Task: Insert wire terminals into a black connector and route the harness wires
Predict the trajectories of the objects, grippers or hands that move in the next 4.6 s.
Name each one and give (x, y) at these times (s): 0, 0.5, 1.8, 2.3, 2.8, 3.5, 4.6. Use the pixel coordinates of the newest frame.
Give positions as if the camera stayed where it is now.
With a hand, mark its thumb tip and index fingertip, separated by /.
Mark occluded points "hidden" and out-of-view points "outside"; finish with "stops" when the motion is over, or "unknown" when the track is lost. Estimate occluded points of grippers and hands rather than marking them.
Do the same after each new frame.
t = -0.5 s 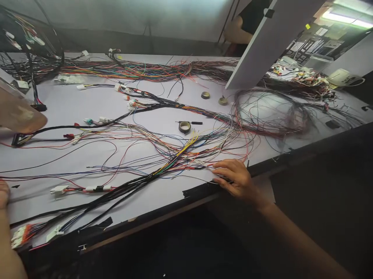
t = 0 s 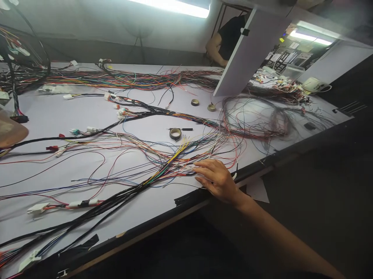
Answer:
right hand: (198, 178)/(193, 171) (175, 175)/(164, 161) (51, 196)/(73, 160) (68, 207)/(60, 189) (151, 136)/(152, 137) (91, 161)/(99, 162) (77, 201)/(66, 193)

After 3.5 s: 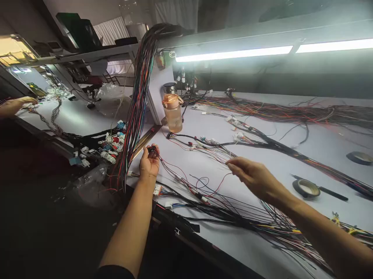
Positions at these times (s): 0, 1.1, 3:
right hand: (229, 166)/(225, 168) (202, 185)/(197, 175) outside/(292, 259)

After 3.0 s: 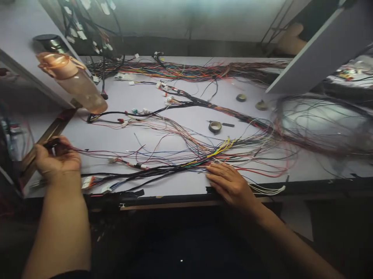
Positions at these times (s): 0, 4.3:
right hand: (213, 184)/(205, 177) (219, 166)/(192, 138)

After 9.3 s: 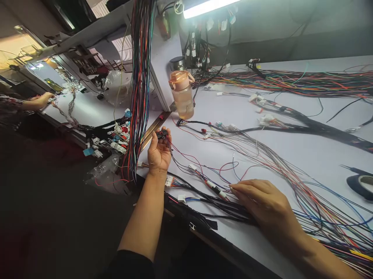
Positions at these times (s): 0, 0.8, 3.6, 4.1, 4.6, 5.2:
black connector with thin wires: (162, 136) (161, 133) (164, 148) (168, 147) stops
branched harness with white plugs and yellow wires: (239, 211) (239, 211) (239, 211) (239, 211) (239, 211) (254, 208)
left hand: (155, 132)/(159, 132) (155, 130)/(160, 131) (168, 159)/(168, 151) (196, 204)/(195, 193) (192, 205)/(197, 198) (246, 232)/(254, 220)

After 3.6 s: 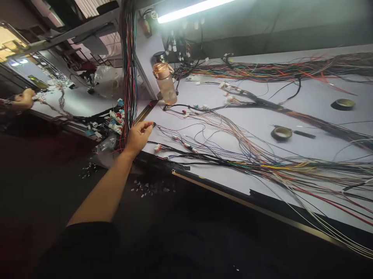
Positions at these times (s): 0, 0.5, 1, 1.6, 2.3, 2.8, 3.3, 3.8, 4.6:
branched harness with white plugs and yellow wires: (227, 162) (227, 162) (227, 162) (225, 157) (227, 160) (226, 162) (225, 163) (224, 163) (219, 161)
blue wire with metal terminal: hidden outside (297, 149) (250, 181) (226, 183) (228, 184) (226, 186) (221, 184) (231, 178)
left hand: (154, 128)/(154, 124) (175, 157)/(175, 153) (172, 158)/(176, 153) (204, 165)/(209, 157) (228, 171)/(234, 166) (227, 175)/(234, 167) (231, 173)/(233, 170) (227, 170)/(230, 171) (187, 166)/(187, 157)

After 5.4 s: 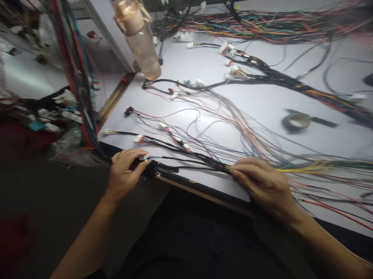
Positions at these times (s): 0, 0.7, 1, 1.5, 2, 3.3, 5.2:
branched harness with white plugs and yellow wires: (221, 167) (224, 165) (226, 165) (229, 162) (220, 166) (209, 163) (211, 157)
black taped harness with red and teal plugs: (178, 84) (178, 84) (178, 84) (178, 84) (178, 84) (178, 84) (166, 78)
left hand: (150, 161)/(148, 155) (152, 161)/(151, 153) (173, 162)/(173, 151) (244, 157)/(246, 154) (208, 157)/(210, 155) (153, 91)/(154, 88) (152, 56)/(155, 66)
right hand: (238, 173)/(233, 173) (244, 168)/(244, 177) (242, 167)/(244, 178) (237, 168)/(236, 174) (232, 171)/(230, 173) (219, 168)/(217, 174) (221, 167)/(218, 174)

